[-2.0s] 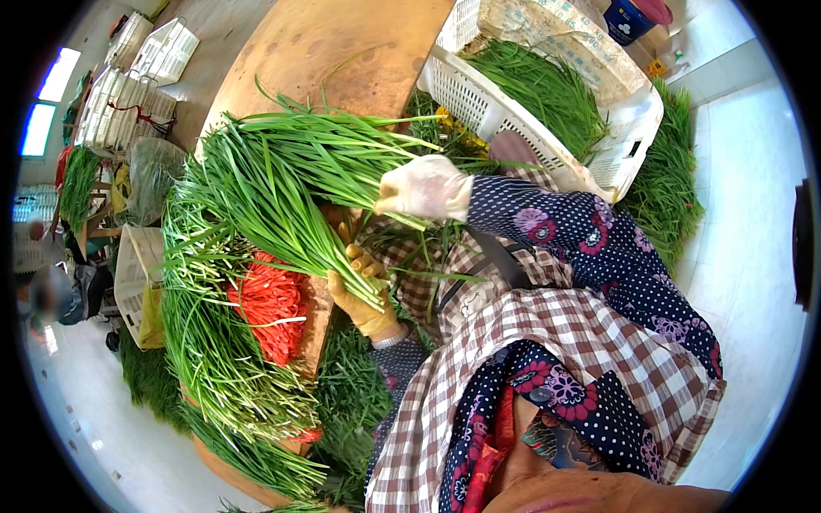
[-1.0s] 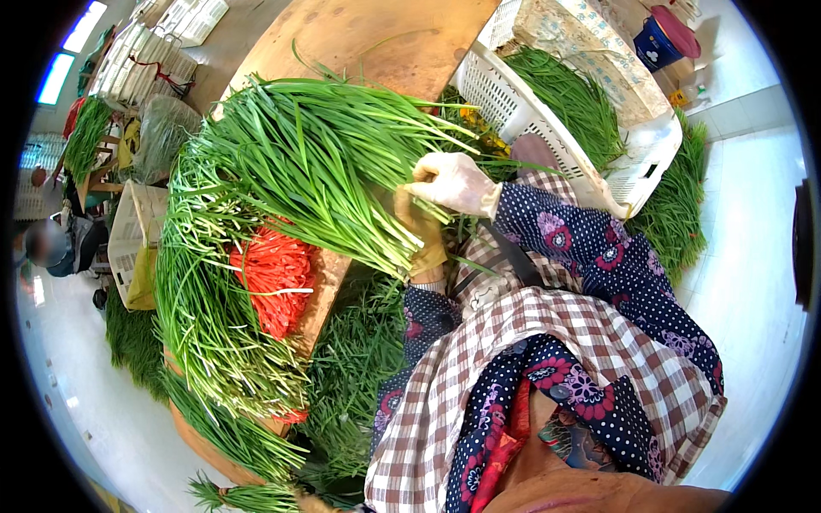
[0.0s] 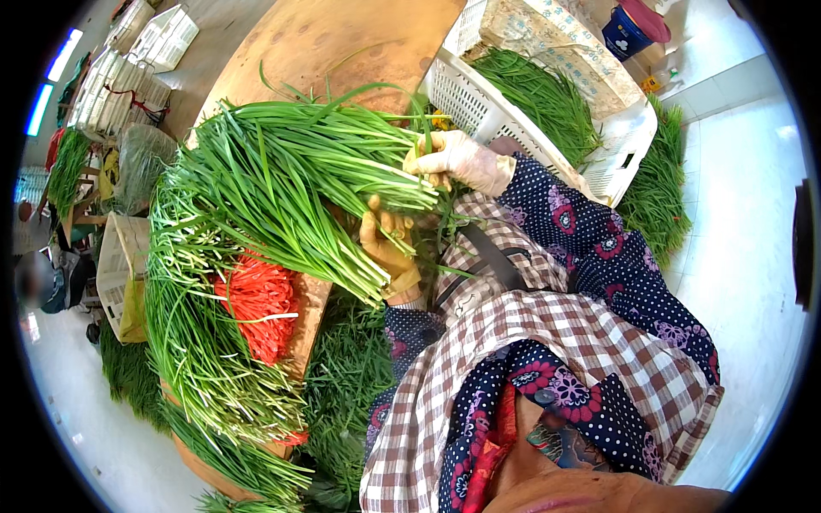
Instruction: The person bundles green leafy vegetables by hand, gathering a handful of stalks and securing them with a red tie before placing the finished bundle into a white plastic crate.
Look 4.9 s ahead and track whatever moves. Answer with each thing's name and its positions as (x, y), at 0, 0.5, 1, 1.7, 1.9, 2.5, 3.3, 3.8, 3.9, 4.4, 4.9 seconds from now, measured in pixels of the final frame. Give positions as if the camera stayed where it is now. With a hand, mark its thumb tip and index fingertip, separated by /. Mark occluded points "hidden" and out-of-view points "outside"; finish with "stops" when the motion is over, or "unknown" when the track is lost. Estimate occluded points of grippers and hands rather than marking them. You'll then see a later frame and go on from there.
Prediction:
few loose chive leaves: hidden hidden hidden hidden hidden hidden hidden hidden (436, 168) (371, 180) (426, 195)
left hand: (365, 213)/(377, 197) (381, 199)/(396, 195) (378, 199)/(392, 191) (380, 196)/(391, 181) (376, 200)/(394, 181) (366, 209)/(386, 187) (373, 206)/(387, 203) (371, 206)/(386, 202) (370, 209)/(383, 205) (379, 205)/(384, 195) (379, 203)/(388, 194)
right hand: (410, 169)/(411, 173) (434, 186)/(427, 185) (404, 209)/(412, 210) (399, 209)/(405, 199) (396, 213)/(404, 214) (398, 219)/(402, 218) (400, 214)/(410, 200) (406, 201)/(410, 204) (420, 188)/(421, 194) (410, 236)/(397, 210) (434, 225)/(428, 222)

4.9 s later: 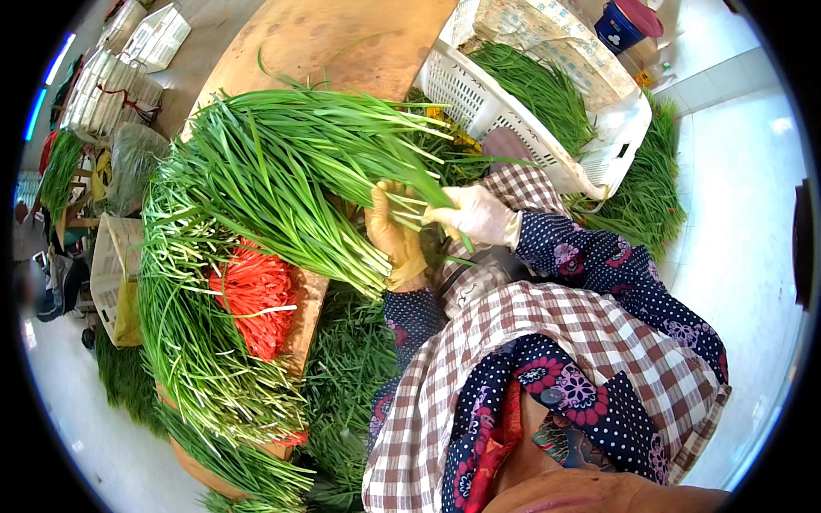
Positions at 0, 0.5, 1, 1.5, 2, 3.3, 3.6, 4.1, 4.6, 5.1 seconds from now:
few loose chive leaves: (423, 183) (461, 171) (508, 118) hidden hidden hidden hidden hidden hidden hidden
right hand: (431, 214)/(426, 212) (450, 216)/(449, 219) (486, 142)/(481, 149) (400, 187)/(416, 179) (421, 151)/(425, 152) (402, 201)/(387, 188) (399, 187)/(401, 183) (416, 211)/(415, 208) (418, 184)/(415, 183) (446, 204)/(446, 197)

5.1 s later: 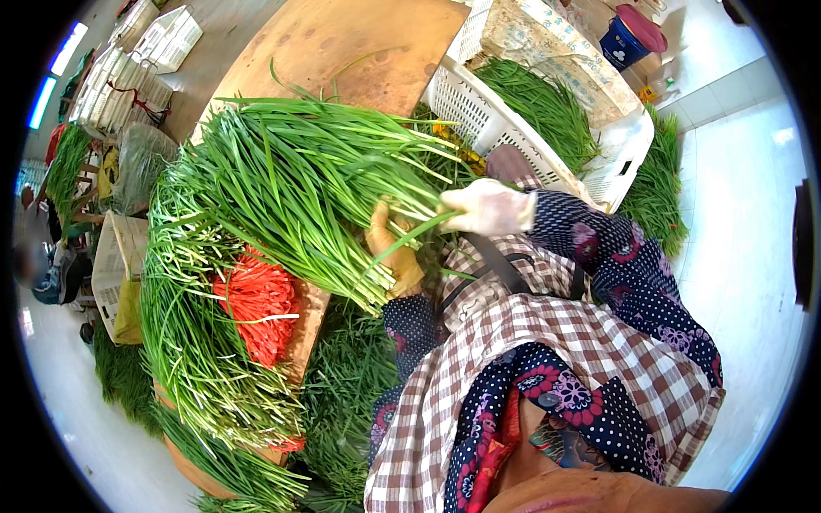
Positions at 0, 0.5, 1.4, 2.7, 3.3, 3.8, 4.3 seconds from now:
right hand: (444, 221)/(444, 214) (480, 204)/(485, 194) (414, 203)/(398, 193) (466, 168)/(463, 175) (424, 206)/(427, 212) (467, 165)/(467, 172) (426, 203)/(439, 195)

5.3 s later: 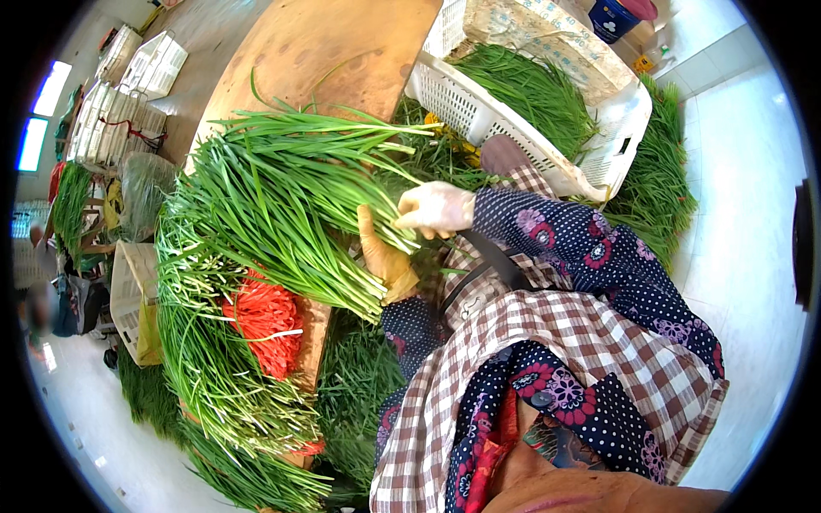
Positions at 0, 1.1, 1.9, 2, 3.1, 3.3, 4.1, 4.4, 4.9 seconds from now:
left hand: (363, 209)/(386, 200) (375, 207)/(386, 198) (374, 201)/(386, 199) (375, 202)/(385, 198) (384, 202)/(392, 195) (384, 204)/(399, 200) (378, 203)/(388, 197) (364, 209)/(386, 184) (378, 207)/(387, 192)
right hand: (398, 221)/(406, 219) (406, 193)/(412, 198) (417, 185)/(419, 191) (451, 153)/(452, 161) (401, 216)/(404, 212) (412, 220)/(417, 221) (535, 143)/(536, 141) (463, 207)/(460, 185) (419, 188)/(423, 193)

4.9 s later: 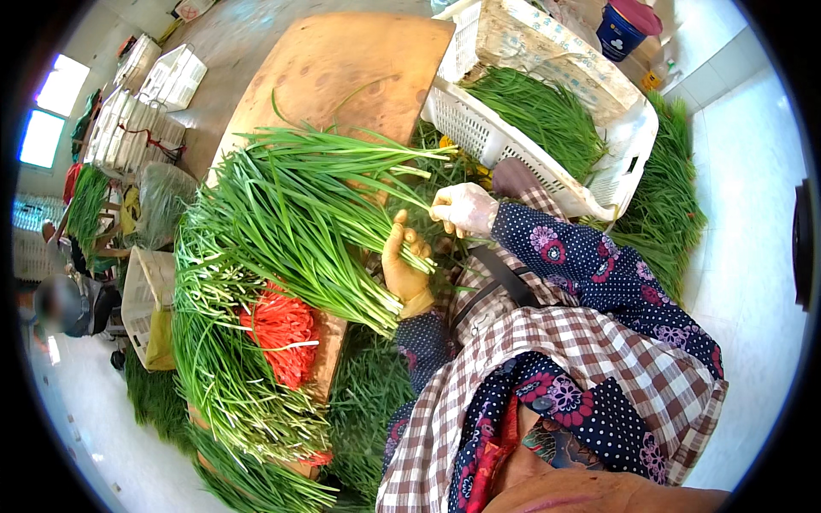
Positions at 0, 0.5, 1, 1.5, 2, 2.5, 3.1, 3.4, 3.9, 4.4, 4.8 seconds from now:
bunch of green garlic chives: (344, 221) (347, 219) (348, 213) (348, 211) (338, 212) (343, 209) (346, 214) (353, 208) (346, 201) (306, 157) (299, 143)
left hand: (394, 228)/(402, 213) (395, 225)/(398, 211) (404, 217)/(412, 227) (396, 217)/(403, 221) (380, 228)/(386, 217) (398, 219)/(403, 222) (399, 220)/(405, 215) (401, 219)/(410, 212) (405, 215)/(414, 206) (414, 203)/(426, 195) (417, 208)/(433, 199)
right hand: (433, 210)/(436, 215) (430, 211)/(431, 211) (425, 225)/(428, 226) (509, 194)/(508, 196) (420, 174)/(417, 175) (432, 225)/(437, 233) (460, 221)/(462, 225) (465, 229)/(467, 234) (169, 143)/(178, 146) (213, 254)/(219, 247) (207, 275)/(218, 261)

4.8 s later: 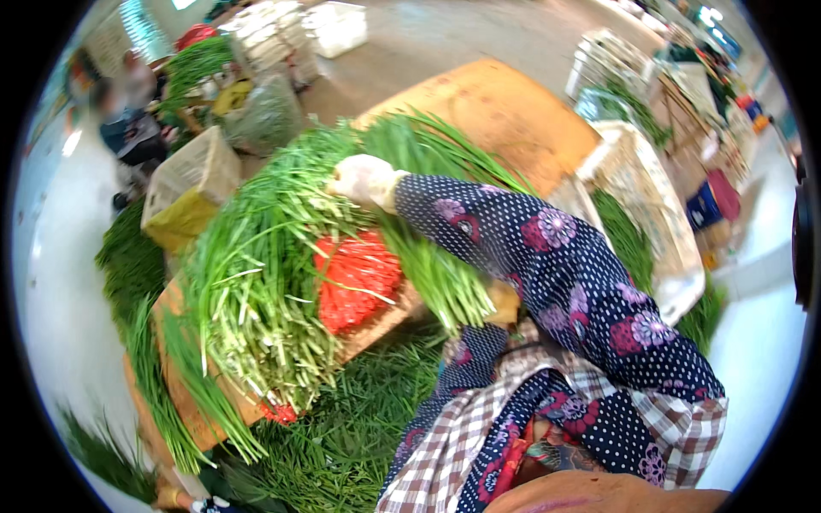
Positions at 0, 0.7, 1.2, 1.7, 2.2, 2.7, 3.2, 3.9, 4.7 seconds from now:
bunch of green garlic chives: (455, 156) (464, 221) (467, 221) (467, 220) (461, 217) (465, 220) (470, 217) (472, 221) (476, 215)
left hand: (509, 256)/(520, 256) (498, 252)/(506, 247) (498, 249)/(508, 247) (499, 249)/(505, 247) (490, 251)/(494, 246) (496, 250)/(498, 243) (503, 245)/(508, 241) (504, 251)/(500, 243) (501, 249)/(506, 246)
right hand: (324, 189)/(335, 188) (514, 264)/(516, 234) (508, 253)/(507, 253) (579, 265)/(577, 261) (541, 220)/(546, 208) (534, 217)/(528, 224) (526, 246)/(519, 252) (564, 258)/(558, 260) (518, 261)/(513, 258)

